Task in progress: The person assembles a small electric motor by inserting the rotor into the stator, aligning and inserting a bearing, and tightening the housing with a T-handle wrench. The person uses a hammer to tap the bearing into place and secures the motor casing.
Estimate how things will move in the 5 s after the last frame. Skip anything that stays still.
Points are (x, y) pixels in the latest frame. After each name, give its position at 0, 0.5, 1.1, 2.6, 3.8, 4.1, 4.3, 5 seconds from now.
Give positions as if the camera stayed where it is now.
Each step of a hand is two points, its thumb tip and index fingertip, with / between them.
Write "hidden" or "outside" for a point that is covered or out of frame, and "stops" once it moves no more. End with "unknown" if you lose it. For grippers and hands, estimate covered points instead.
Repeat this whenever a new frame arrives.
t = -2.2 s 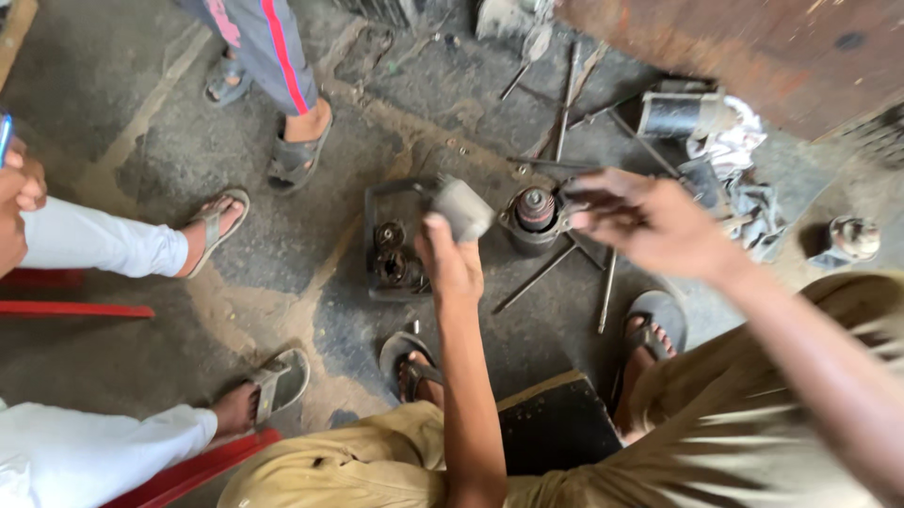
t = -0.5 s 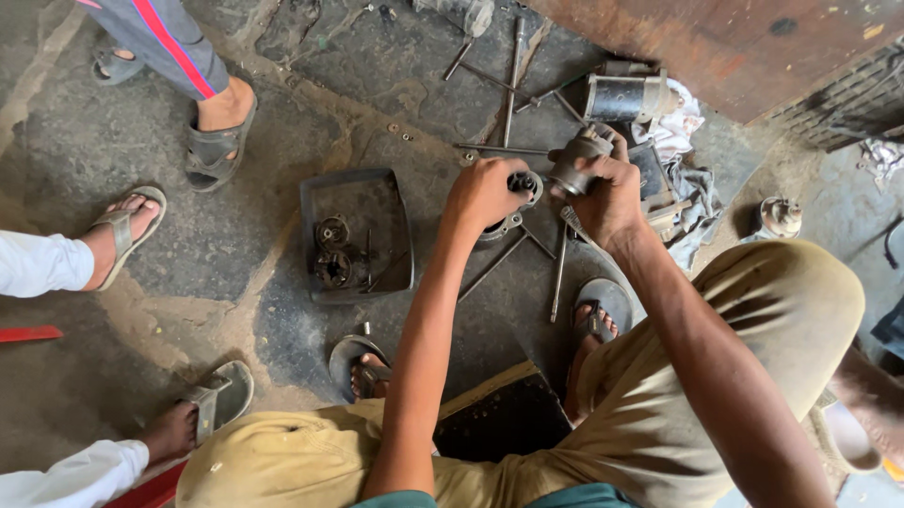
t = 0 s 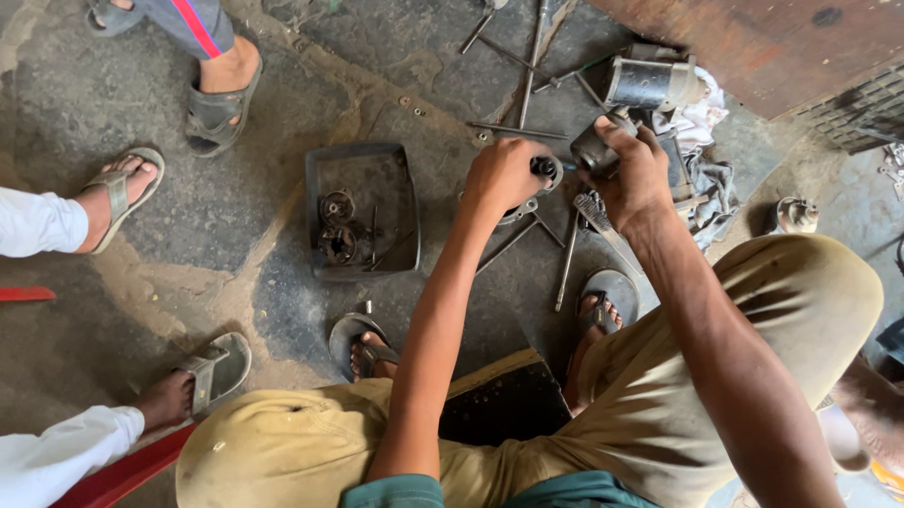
grey cylindrical solenoid: (600, 144) (578, 143) (574, 150) (570, 164) (543, 168) (502, 186) (511, 178) (500, 175)
cast metal motor housing: (517, 206) (520, 204) (479, 200) (502, 198) (500, 198) (487, 210) (488, 208) (508, 208)
motor rotor with shaft: (540, 169) (540, 168) hidden (501, 190) (484, 194) (465, 212) (463, 219) (498, 211)
left hand: (546, 181)/(549, 158) (550, 180)/(531, 163) (533, 160)/(531, 160) (556, 216)/(484, 148) (537, 226)/(477, 144) (513, 209)/(411, 150) (444, 218)/(370, 158) (457, 210)/(493, 152)
right hand: (607, 124)/(632, 118) (561, 164)/(586, 117) (553, 175)/(572, 131) (551, 188)/(572, 149) (529, 197)/(537, 156) (510, 204)/(499, 163) (489, 213)/(471, 177) (495, 206)/(487, 156)

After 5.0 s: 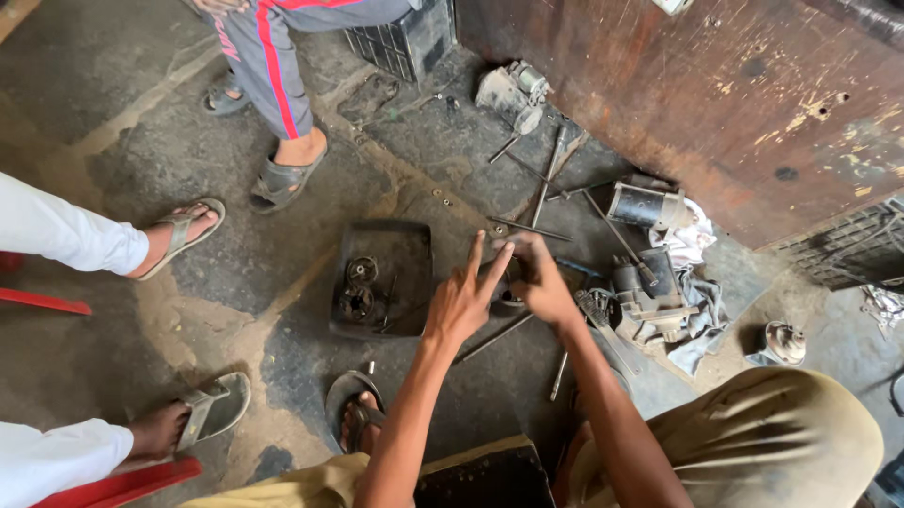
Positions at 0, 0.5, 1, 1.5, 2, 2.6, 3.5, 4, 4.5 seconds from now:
grey cylindrical solenoid: (511, 264) (506, 269) (496, 261) (512, 270) (534, 281) (543, 282) (551, 283) (544, 276) (537, 280)
cast metal motor housing: (514, 289) (514, 287) (518, 279) (530, 282) (554, 274) (553, 270) (561, 267) (561, 268) (557, 276)
black square parts tray: (383, 279) (383, 279) (383, 279) (383, 279) (383, 279) (413, 319) stops
left hand: (469, 290)/(507, 243) (470, 292)/(520, 271) (490, 277)/(525, 248) (527, 281)/(531, 242) (539, 273)/(549, 264) (546, 280)/(561, 273) (554, 285)/(561, 272) (569, 287)/(566, 264) (554, 277)/(553, 248)
right hand: (504, 291)/(502, 246) (512, 286)/(514, 244) (505, 287)/(514, 245) (518, 303)/(537, 271) (411, 361)/(408, 317) (418, 374)/(412, 351) (454, 313)/(447, 307) (453, 290)/(456, 274) (443, 322)/(438, 305)

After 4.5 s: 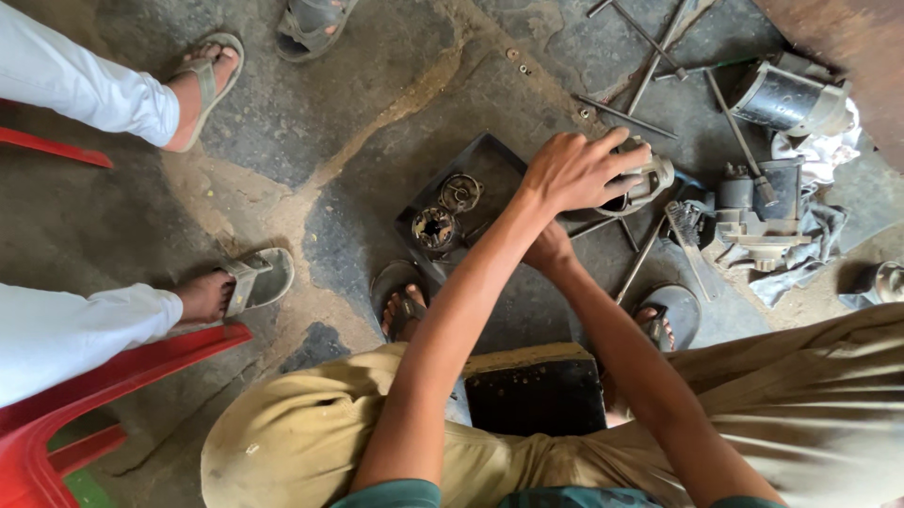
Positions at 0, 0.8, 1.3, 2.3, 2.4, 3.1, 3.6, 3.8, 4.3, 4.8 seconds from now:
grey cylindrical solenoid: (623, 182) (648, 200) (651, 200) (643, 194) (649, 194) (632, 181) (591, 165) (581, 163) (573, 159) (571, 171)
cast metal motor housing: (650, 181) (656, 171) (655, 175) (657, 174) (658, 173) (657, 174) (621, 175) (612, 179) (600, 183) (601, 179)
small metal bolt: hidden hidden hidden hidden hidden hidden (681, 177) (636, 150) (606, 156) (589, 176)
left hand: (646, 181)/(653, 145) (650, 203)/(661, 187) (655, 206)/(668, 190) (639, 193)/(653, 181) (644, 195)/(657, 185) (633, 178)/(647, 167) (599, 185)/(608, 146) (591, 183)/(600, 139) (574, 181)/(597, 140) (564, 188)/(594, 163)
right hand: (500, 217)/(496, 196) (468, 177)/(470, 174) (442, 179)/(452, 175) (444, 169)/(453, 155) (445, 182)/(448, 176) (504, 185)/(512, 174) (667, 199)/(676, 191) (655, 149)/(664, 148) (615, 157)/(624, 155) (603, 169)/(609, 169)

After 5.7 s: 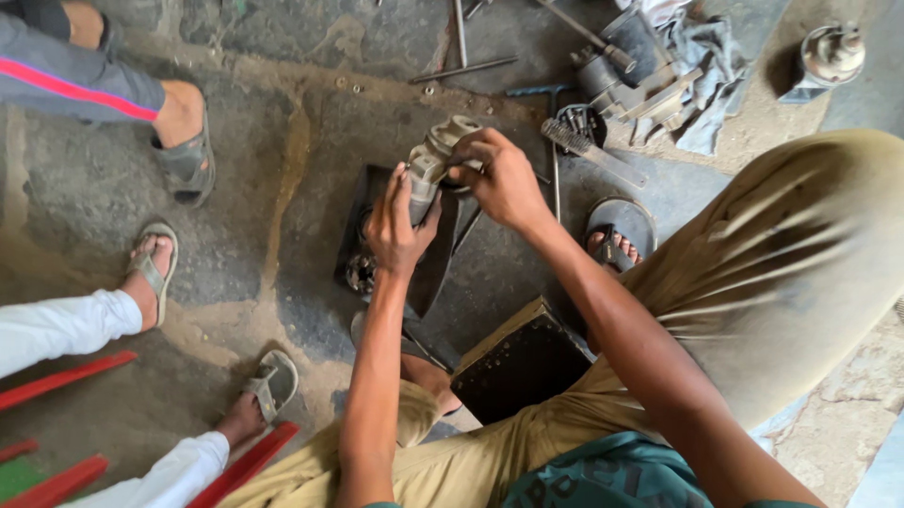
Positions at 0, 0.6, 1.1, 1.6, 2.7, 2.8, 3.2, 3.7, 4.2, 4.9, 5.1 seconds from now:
grey cylindrical solenoid: (420, 186) (430, 182) (429, 188) (427, 189) (442, 167) stops
cast metal motor housing: (452, 144) (458, 138) (456, 138) (455, 137) (466, 125) (467, 124) (467, 125) (466, 124) (466, 129) stops
small metal bolt: (448, 165) (448, 172) (444, 172) (443, 172) (462, 152) (458, 150) (464, 151) (465, 151) hidden hidden hidden
left hand: (436, 189)/(405, 170) (444, 187)/(415, 170) (447, 194)/(419, 164) (446, 194)/(422, 160) (463, 170)/(437, 148) stops
right hand: (454, 175)/(457, 157) (456, 180)/(453, 164) (457, 179)/(451, 163) (455, 178)/(452, 163) (461, 157)/(469, 141) (460, 155)/(472, 140) (465, 154)/(476, 136) (470, 156)/(474, 141) (469, 153)/(482, 136) (461, 149)/(466, 137) (461, 157)/(467, 140)

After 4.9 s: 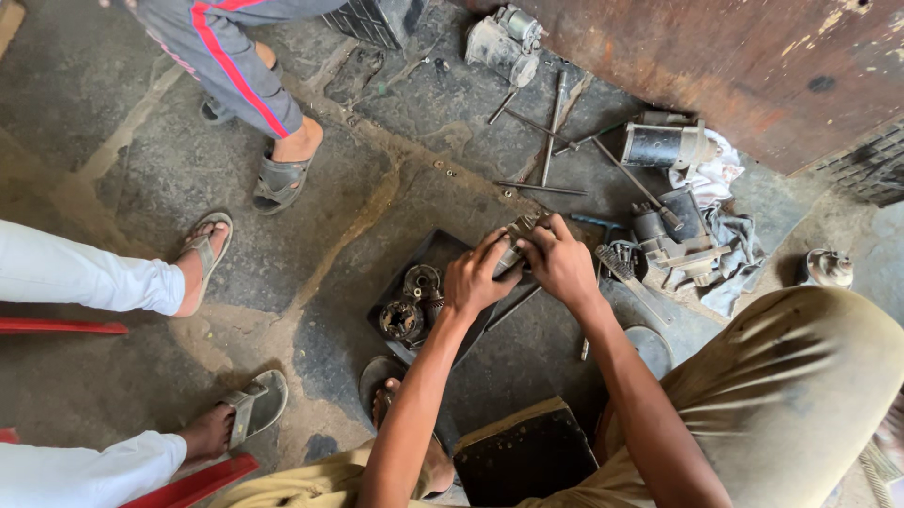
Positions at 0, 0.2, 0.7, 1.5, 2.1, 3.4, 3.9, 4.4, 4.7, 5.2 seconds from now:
grey cylindrical solenoid: (504, 254) (502, 255) (503, 253) (516, 244) (514, 247) (505, 251) (514, 251) (514, 244) stops
cast metal motor housing: (527, 231) (526, 231) (529, 232) (543, 237) (536, 240) (530, 241) (534, 237) (542, 240) stops
blue-handled T wrench: (600, 265) (600, 265) (600, 265) (600, 265) (600, 265) (600, 265) (600, 265) (600, 265) (597, 283) (600, 220)
left hand: (517, 264)/(507, 239) (516, 265)/(507, 238) (517, 262)/(506, 238) (521, 262)/(519, 234) (523, 262)/(522, 234) (523, 271)/(494, 225) (525, 272)/(512, 226) stops
right hand: (522, 247)/(528, 239) (520, 253)/(529, 241) (523, 251)/(526, 237) (571, 248)/(571, 216) (553, 239)/(552, 223) (530, 234)/(531, 221) (543, 241)/(533, 216) (591, 241)/(594, 239) (571, 287)/(602, 284) (600, 228)/(595, 232)

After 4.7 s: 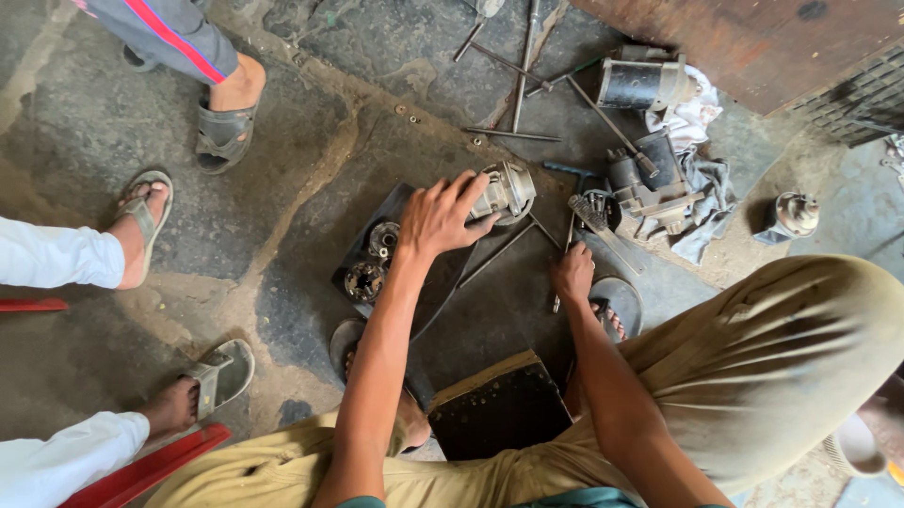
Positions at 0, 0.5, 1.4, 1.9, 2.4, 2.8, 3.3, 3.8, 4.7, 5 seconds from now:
blue-handled T wrench: (569, 237) (569, 174) (639, 112) (637, 119) (607, 132) (600, 128) (601, 137) (600, 133) (590, 125) (587, 128)
left hand: (492, 214)/(483, 174) (497, 212)/(485, 173) (499, 214)/(488, 177) (498, 214)/(487, 176) (496, 213)/(481, 162) (502, 215)/(459, 183) (498, 212)/(483, 165) (493, 209)/(467, 176) stops
right hand: (544, 238)/(575, 234) (574, 176)/(569, 181) (807, 23)/(772, 30) (798, 38)/(762, 43) (726, 66)/(704, 60) (712, 47)/(691, 55) (701, 71)/(682, 80) (684, 66)/(672, 71) (678, 68)/(669, 67) (687, 63)/(682, 61)

